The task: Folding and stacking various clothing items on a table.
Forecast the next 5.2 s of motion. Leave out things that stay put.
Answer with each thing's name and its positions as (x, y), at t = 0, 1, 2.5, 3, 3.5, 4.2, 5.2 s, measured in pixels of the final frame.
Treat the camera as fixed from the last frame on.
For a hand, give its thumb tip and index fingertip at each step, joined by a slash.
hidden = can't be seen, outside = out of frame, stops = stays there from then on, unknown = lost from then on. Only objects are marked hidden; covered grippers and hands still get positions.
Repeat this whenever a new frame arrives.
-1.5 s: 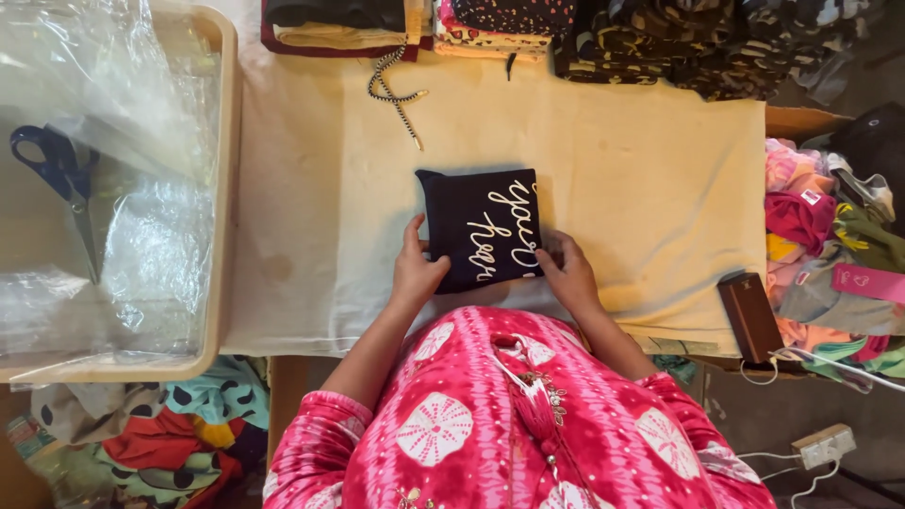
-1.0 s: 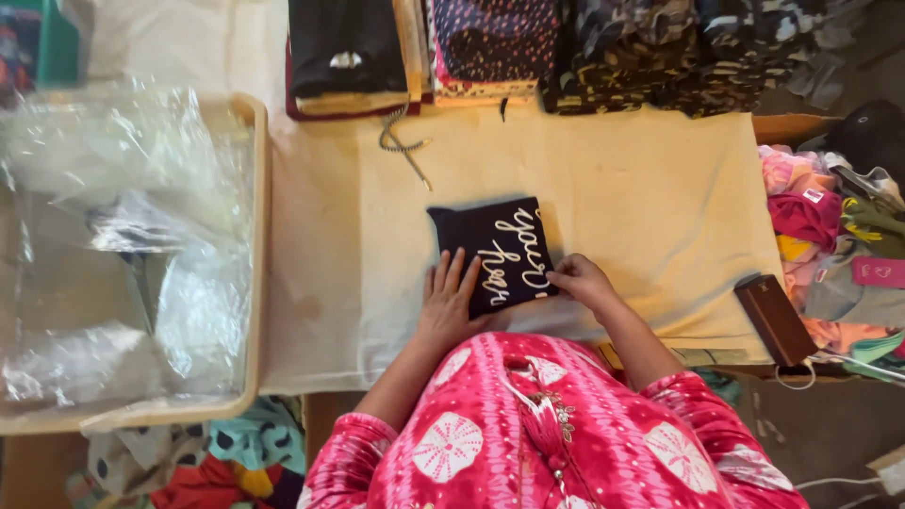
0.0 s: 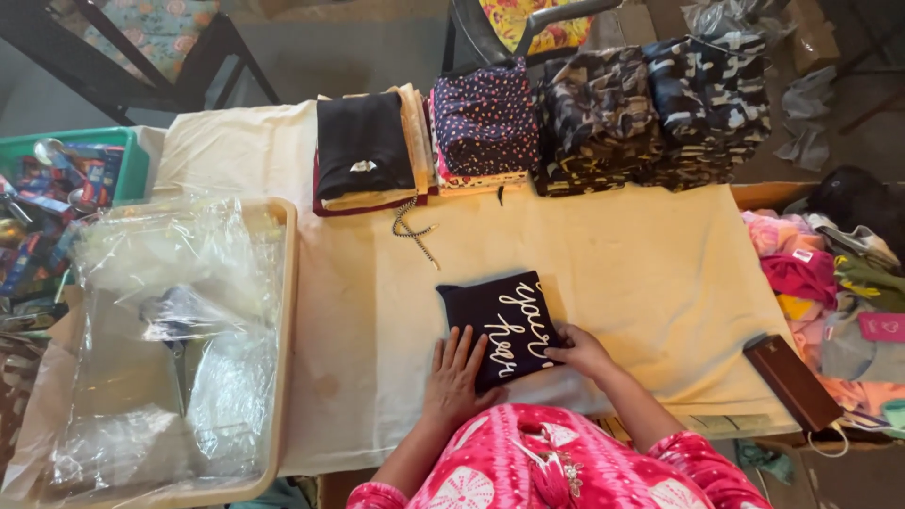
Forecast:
navy T-shirt with white script: (501, 327) (504, 308) (512, 322) (441, 311) (429, 310) (370, 162) (350, 118)
left hand: (501, 390)/(482, 334) (504, 338)/(500, 307) (479, 345)/(508, 340) (422, 320)/(427, 320) (412, 315)/(425, 310) (356, 166)/(365, 156) (343, 108)/(336, 99)
right hand: (547, 352)/(553, 341) (558, 313)/(546, 304) (548, 341)/(536, 327) unknown

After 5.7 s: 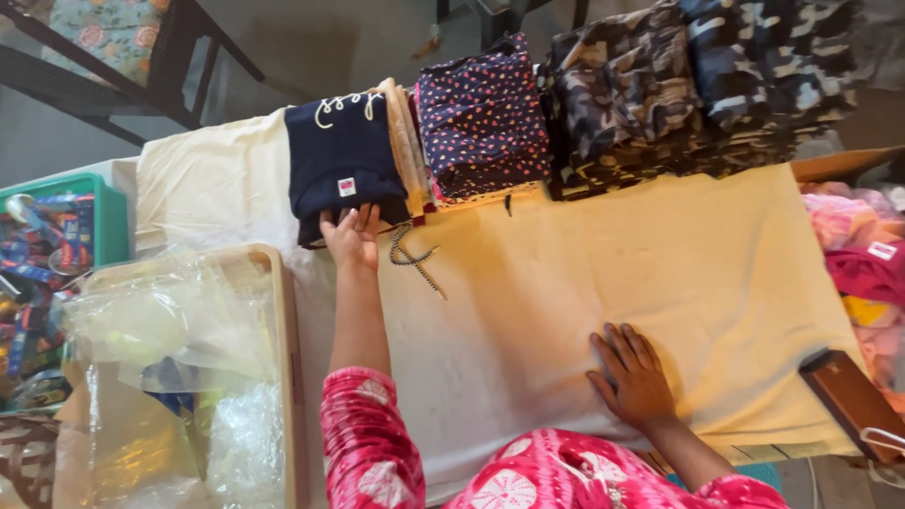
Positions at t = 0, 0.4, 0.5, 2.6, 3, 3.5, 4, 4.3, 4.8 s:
navy T-shirt with white script: (344, 158) (376, 196) stops
grey printed T-shirt: outside outside outside hidden outside outside (805, 438) (563, 358) (523, 328)
left hand: (353, 210)/(325, 198) (440, 315)/(422, 296) (463, 348)/(448, 326) (536, 427)/(538, 410) (641, 450)/(583, 377) (529, 470)/(505, 458) outside (496, 462)/(481, 440) (504, 467)/(479, 436)
right hand: (591, 374)/(597, 336) (587, 370)/(593, 332) (603, 359)/(610, 323) outside (725, 430)/(730, 412) (772, 420)/(746, 400) outside (560, 201)/(540, 191) (628, 383)/(611, 348)

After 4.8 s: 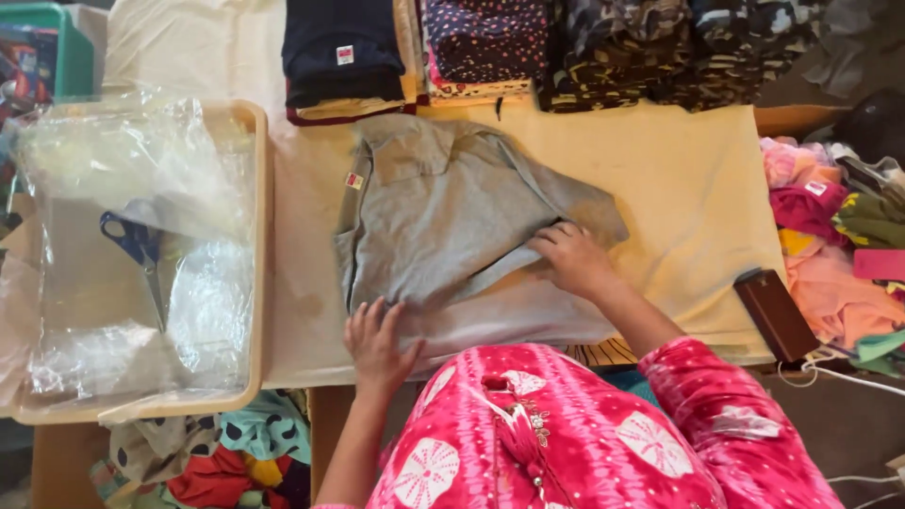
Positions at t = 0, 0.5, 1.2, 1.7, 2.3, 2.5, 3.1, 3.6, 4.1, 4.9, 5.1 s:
grey printed T-shirt: (452, 209) (478, 229) (529, 173) (598, 266) (567, 268) (555, 278) (543, 286) (534, 262) (534, 108) (494, 197) (490, 211)
left hand: (419, 339)/(399, 305) (342, 272)/(340, 257) (462, 184)/(452, 151) (446, 240)/(452, 212) (230, 260)/(243, 275) (437, 268)/(419, 256) (402, 267)/(412, 237) (277, 287)/(261, 263) (214, 30)/outside (355, 311)/(373, 284) (353, 347)/(371, 333)
right hand: (540, 277)/(531, 244) (633, 260)/(629, 239) (665, 183)/(661, 148) (775, 265)/(764, 229) (798, 272)/(792, 245) (706, 296)/(704, 262) (701, 334)/(707, 310) (805, 249)/(805, 217) (833, 6)/outside (672, 252)/(666, 245) (675, 280)/(661, 268)

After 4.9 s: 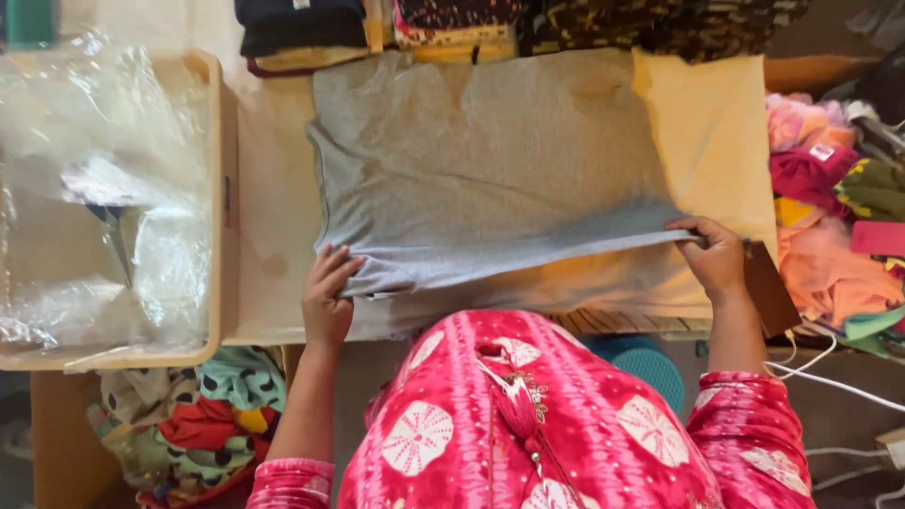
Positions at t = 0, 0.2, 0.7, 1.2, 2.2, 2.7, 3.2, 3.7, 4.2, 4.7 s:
grey printed T-shirt: (488, 170) (485, 184) (487, 171) (488, 173) (490, 200) (484, 198) (494, 199) (497, 199) (494, 198) (488, 185)
left hand: (340, 287)/(357, 261) (340, 322)/(358, 308) (335, 257)/(331, 237) (348, 264)/(311, 261) (387, 295)/(368, 271) (412, 300)/(385, 266) (418, 291)/(391, 260) (386, 237)/(387, 228) (423, 298)/(413, 270) (354, 157)/(323, 127)
right hand: (678, 234)/(672, 226) (678, 263)/(666, 249) (675, 209)/(672, 194) (646, 220)/(677, 210) (599, 241)/(609, 206) (629, 185)/(657, 167) (625, 203)/(632, 186) (597, 231)/(594, 219) (598, 228)/(604, 197) (618, 126)/(619, 92)

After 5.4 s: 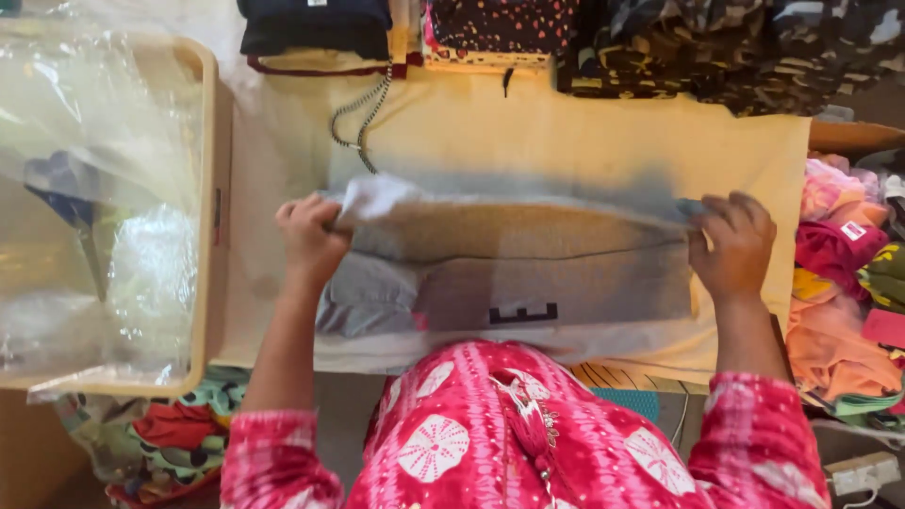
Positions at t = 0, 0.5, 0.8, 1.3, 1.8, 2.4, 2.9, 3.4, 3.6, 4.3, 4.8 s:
grey printed T-shirt: (509, 257) (508, 273) (515, 268) (503, 265) (503, 262) (501, 269) (509, 270) (551, 284) (548, 273) (544, 260) (515, 253)
left hand: (341, 223)/(344, 213) (359, 318)/(368, 318) (375, 338)/(378, 325) (380, 335)/(381, 326) (381, 338)/(380, 326) (374, 338)/(375, 324) (379, 338)/(366, 312) (411, 342)/(411, 335) (412, 288)/(403, 271) (449, 291)/(436, 248) (462, 294)/(444, 255)
right hand: (693, 226)/(695, 224) (698, 284)/(687, 275) (720, 259)/(723, 256) (698, 200)/(688, 234) (705, 220)/(702, 211) (652, 291)/(644, 271) (663, 291)/(651, 282) (507, 341)/(491, 321) (485, 301)/(473, 290) (490, 282)/(493, 242) (674, 255)/(726, 239)

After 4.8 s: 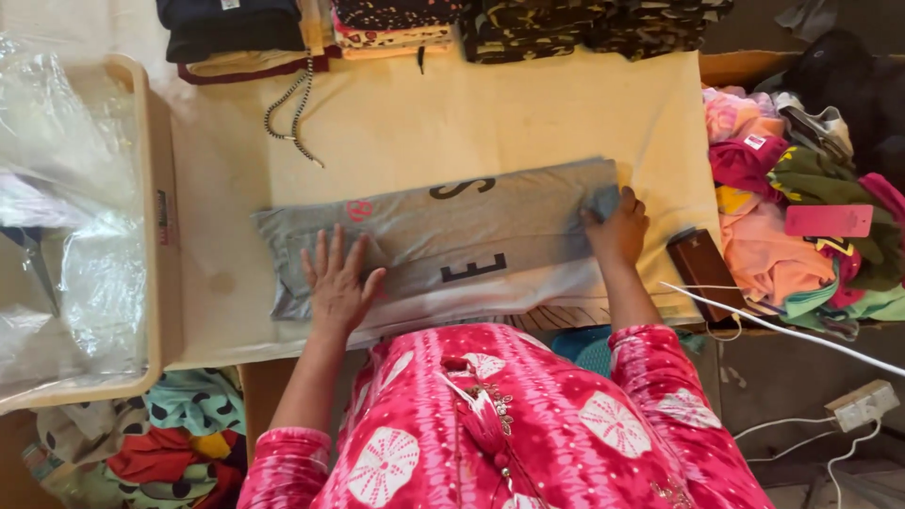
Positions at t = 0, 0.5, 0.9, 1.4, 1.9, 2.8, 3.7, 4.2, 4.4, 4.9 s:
grey printed T-shirt: (441, 233) (385, 253) (363, 259) (365, 255) (364, 253) (403, 244) (396, 244) (397, 243) (423, 248) (426, 242)
left hand: (383, 272)/(360, 237) (397, 225)/(429, 221) (398, 253)/(377, 226) (441, 259)/(403, 217) (447, 261)/(388, 214) (372, 237)/(405, 228) (399, 269)/(356, 235) (405, 262)/(389, 232) (371, 243)/(393, 242) (388, 267)/(368, 262)
right hand: (587, 209)/(630, 185) (460, 262)/(466, 217) (472, 250)/(472, 224) (450, 243)/(452, 198) (466, 238)/(477, 227) (458, 229)/(470, 177) (445, 258)/(458, 241) (468, 224)/(464, 206) (469, 242)/(464, 208) (467, 257)/(462, 242)

